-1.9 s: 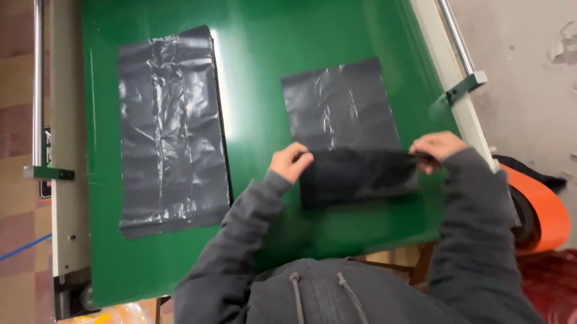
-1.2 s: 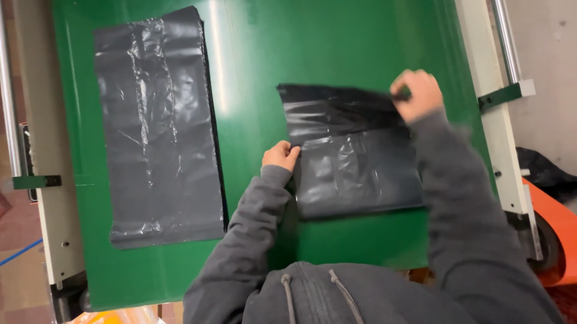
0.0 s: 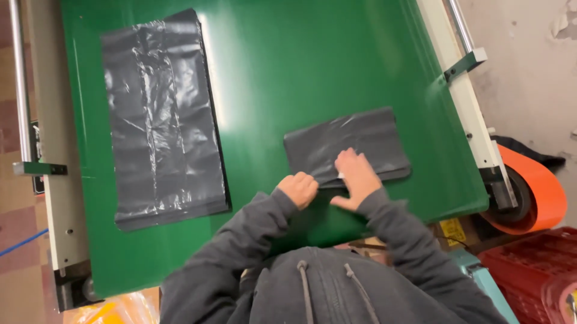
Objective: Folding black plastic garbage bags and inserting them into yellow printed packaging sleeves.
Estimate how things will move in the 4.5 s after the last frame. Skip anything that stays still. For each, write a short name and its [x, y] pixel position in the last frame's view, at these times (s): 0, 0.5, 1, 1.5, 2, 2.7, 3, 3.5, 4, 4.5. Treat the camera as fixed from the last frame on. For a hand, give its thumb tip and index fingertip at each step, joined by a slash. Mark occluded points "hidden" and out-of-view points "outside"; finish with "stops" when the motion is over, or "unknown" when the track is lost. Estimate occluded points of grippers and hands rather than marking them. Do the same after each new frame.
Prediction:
stack of black garbage bags: [347, 149] [365, 177] [353, 177] stops
stack of black garbage bags: [165, 121] [165, 121] [165, 121] [171, 131] [214, 160] [216, 162] [216, 183] [218, 185] [217, 190] [258, 192]
left hand: [319, 198]/[315, 180] [339, 167]/[334, 160] [195, 188]/[162, 169] [165, 233]/[148, 219] [159, 182]/[155, 179] [156, 173]/[150, 174] [156, 178]/[153, 176] [200, 188]/[190, 169] [188, 242]/[184, 230] [213, 181]/[215, 196]
right hand: [336, 198]/[341, 161] [385, 196]/[389, 192] [261, 192]/[272, 179] [226, 197]/[233, 180] [257, 139]/[266, 147] [207, 108]/[205, 97] [236, 188]/[224, 185] [173, 190]/[173, 163] [193, 237]/[190, 203] [272, 218]/[274, 218]

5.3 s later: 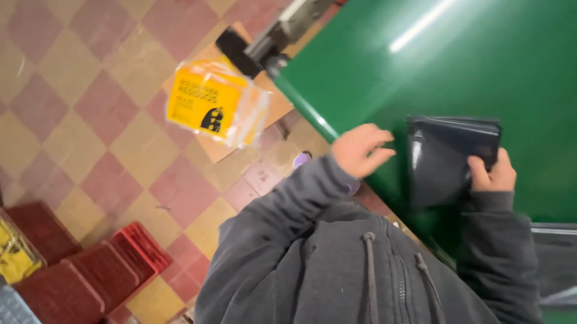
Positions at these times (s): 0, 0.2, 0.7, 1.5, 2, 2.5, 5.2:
stack of black garbage bags: [555, 265] [555, 265] [555, 265] [555, 265] [555, 265] [555, 265] [531, 242]
stack of black garbage bags: [451, 162] [446, 163] [455, 169] [434, 212] [437, 208] [409, 179] hidden
yellow printed packaging sleeve: [206, 103] [199, 105] [206, 106] [446, 88] [439, 88] [448, 91] [408, 92]
yellow printed packaging sleeve: hidden hidden hidden [216, 102] [216, 102] [216, 102] [195, 89]
left hand: [384, 150]/[383, 139] [252, 123]/[252, 119] [225, 114]/[225, 114] [432, 138]/[430, 135] [431, 144]/[431, 135] [448, 151]/[458, 135] [231, 82]/[231, 84]
right hand: [469, 160]/[480, 161] [466, 161]/[473, 164] [467, 165]/[472, 169] [465, 218]/[465, 206] [464, 216]/[467, 203] [432, 176]/[441, 171] [536, 254]/[566, 257]

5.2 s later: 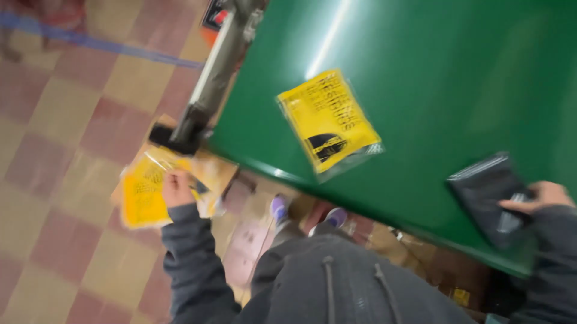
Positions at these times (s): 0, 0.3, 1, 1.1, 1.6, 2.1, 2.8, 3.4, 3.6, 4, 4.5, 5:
stack of black garbage bags: [494, 200] [504, 208] [528, 233] [533, 236] [544, 246] [494, 227] [467, 208] [437, 237] [498, 185] hidden hidden hidden
yellow printed packaging sleeve: [155, 191] [401, 126] [459, 132] [448, 134] [447, 134] [451, 133] [459, 134] [437, 193] [457, 176] [357, 87] [329, 115] [328, 123]
left hand: [187, 172]/[188, 174] [434, 163]/[432, 161] [518, 201]/[532, 184] [519, 202]/[529, 185] [500, 196]/[504, 184] [464, 176]/[466, 168] [425, 170]/[416, 163] [394, 214]/[396, 211] [415, 176]/[419, 168] [311, 107]/[305, 98] [355, 119]/[341, 85] [360, 139]/[338, 92]
right hand: [505, 208]/[528, 199] [506, 215]/[524, 212] [512, 250]/[523, 238] [514, 249]/[530, 232] [522, 257]/[531, 237] [479, 241]/[491, 225] [475, 186]/[470, 191] [449, 247]/[448, 251] [521, 184]/[514, 196] [422, 84]/[419, 94] [379, 144]/[382, 142] [370, 147]/[370, 152]

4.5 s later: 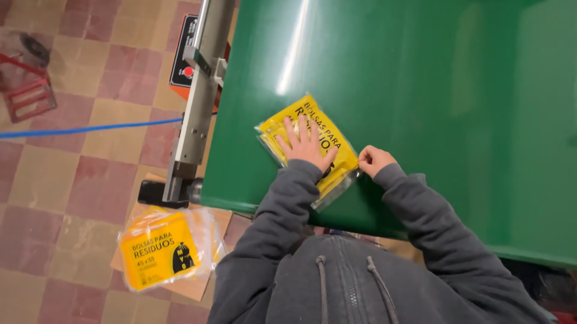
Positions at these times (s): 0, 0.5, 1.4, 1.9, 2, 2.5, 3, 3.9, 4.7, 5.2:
yellow printed packaging sleeve: [302, 157] [305, 158] outside outside outside outside outside outside outside outside
yellow printed packaging sleeve: [308, 146] [309, 152] outside outside outside outside outside outside outside outside
left hand: [334, 149]/[313, 121] [342, 165]/[312, 127] outside outside outside outside outside outside outside outside
right hand: [361, 162]/[364, 160] [354, 165]/[355, 170] outside outside outside outside outside outside outside outside

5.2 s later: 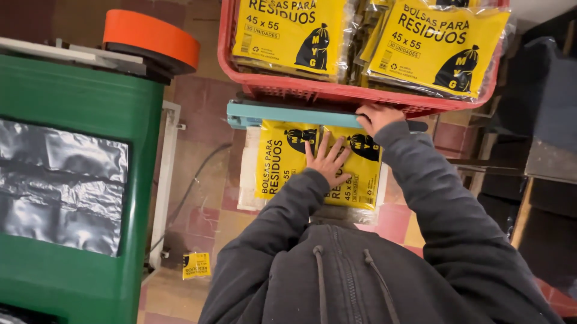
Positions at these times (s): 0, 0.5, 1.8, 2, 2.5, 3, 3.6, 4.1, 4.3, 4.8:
yellow printed packaging sleeve: [350, 168] [347, 166] [347, 166] [347, 166] [347, 162] [347, 161] [351, 163] [321, 153] [301, 161] [289, 183]
teal heat sealer arm: [326, 118] [319, 118] [318, 119] [316, 119] [316, 119] [314, 112] [330, 92] stops
left hand: [350, 176]/[348, 147] [334, 171]/[324, 147] [316, 164]/[299, 136] [317, 163]/[300, 136] [371, 187]/[368, 154] [372, 189]/[368, 155] [282, 162]/[269, 154] [286, 160]/[279, 155] [292, 160]/[293, 154] [268, 200]/[259, 170]
right hand: [356, 117]/[358, 111] [352, 118]/[355, 112] [351, 119]/[354, 112] [351, 119]/[354, 112] [349, 116]/[353, 109] [351, 115]/[354, 109] [358, 168]/[379, 160] [327, 164]/[338, 151] [314, 172]/[321, 154] [303, 184]/[298, 153]

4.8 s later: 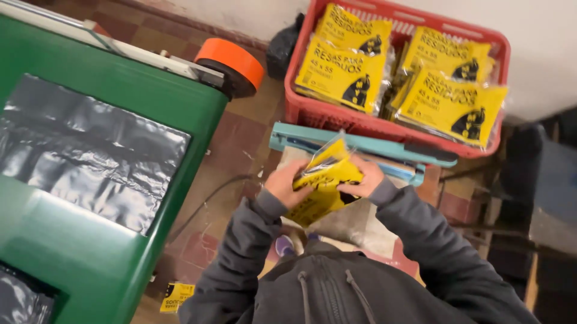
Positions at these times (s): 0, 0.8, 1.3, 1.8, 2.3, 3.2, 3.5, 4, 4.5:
stack of black garbage bags: [90, 153] [90, 153] [84, 156] [65, 175] [98, 155] [70, 184] [95, 187] [147, 163] [129, 164]
left hand: [312, 192]/[309, 165] [166, 238]/[137, 234] [142, 241]/[107, 233] [27, 240]/[29, 237] [55, 207]/[60, 213] [77, 228]/[57, 227] [127, 224]/[128, 218] [113, 176]/[116, 176] outside
right hand: [340, 188]/[339, 162] [190, 133]/[189, 111] [165, 132]/[179, 119] [120, 99]/[128, 108] [64, 116]/[50, 98] [122, 198]/[97, 181] [125, 223]/[100, 216] [196, 164]/[188, 157] [44, 270]/[63, 266]

